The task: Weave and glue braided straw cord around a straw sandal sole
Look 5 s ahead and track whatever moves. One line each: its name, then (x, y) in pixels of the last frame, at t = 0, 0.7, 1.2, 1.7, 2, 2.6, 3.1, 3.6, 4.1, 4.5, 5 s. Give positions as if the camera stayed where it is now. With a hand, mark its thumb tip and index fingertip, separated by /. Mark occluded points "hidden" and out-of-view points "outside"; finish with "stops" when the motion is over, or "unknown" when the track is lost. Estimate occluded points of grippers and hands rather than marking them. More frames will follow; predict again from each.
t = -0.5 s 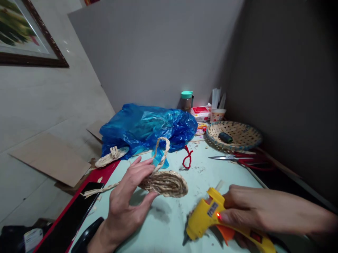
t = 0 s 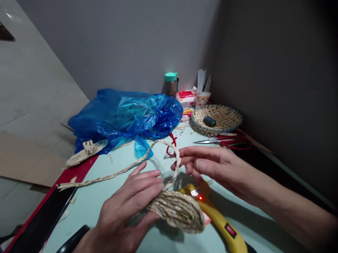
woven straw sandal sole with braided cord: (176, 210) (178, 215) (176, 208) (174, 206) (173, 204) (168, 200) (161, 187) (172, 187) (181, 176) (178, 185) (177, 183)
left hand: (158, 206)/(165, 187) (163, 212)/(170, 192) (160, 208)/(167, 187) (160, 208)/(166, 186) (158, 206)/(165, 185) (159, 205)/(162, 180) (153, 194)/(158, 170) (166, 198)/(169, 169) (168, 185)/(151, 143) (184, 192)/(171, 150) (188, 199)/(165, 146)
right hand: (188, 161)/(174, 155) (194, 190)/(194, 201) (190, 188)/(194, 192) (191, 194)/(196, 198) (191, 192)/(195, 195) (191, 190)/(194, 193) (187, 195)/(182, 171) (189, 195)/(186, 159) (195, 187)/(196, 148) (193, 196)/(195, 165) (191, 190)/(191, 160)

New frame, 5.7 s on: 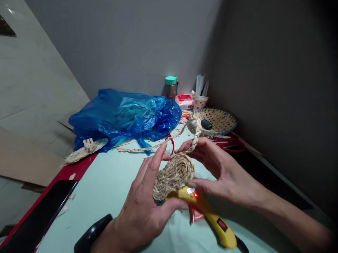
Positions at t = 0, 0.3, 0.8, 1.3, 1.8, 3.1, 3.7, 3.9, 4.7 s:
woven straw sandal sole with braided cord: (174, 176) (173, 179) (173, 177) (190, 146) (187, 167) (180, 207) (181, 202) (183, 201) (181, 188)
left hand: (183, 194)/(166, 143) (173, 188)/(165, 145) (179, 196)/(164, 145) (118, 144)/(118, 147) (142, 157)/(138, 175) (151, 163)/(146, 188) (166, 180)/(179, 177) (170, 188)/(176, 188) (141, 154)/(133, 172)
right hand: (185, 184)/(185, 155) (186, 187)/(184, 155) (187, 187)/(186, 155) (213, 140)/(214, 123) (219, 161)/(206, 132) (211, 202)/(192, 158) (214, 199)/(194, 156) (212, 198)/(193, 157) (211, 183)/(198, 145)

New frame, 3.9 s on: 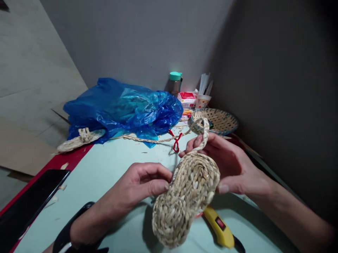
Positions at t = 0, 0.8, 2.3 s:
woven straw sandal sole with braided cord: (186, 197) (185, 183) outside
left hand: (172, 183)/(177, 183) (141, 146)/(133, 164) (134, 148)/(138, 137)
right hand: (220, 195)/(200, 151) (220, 179)/(206, 139) unknown

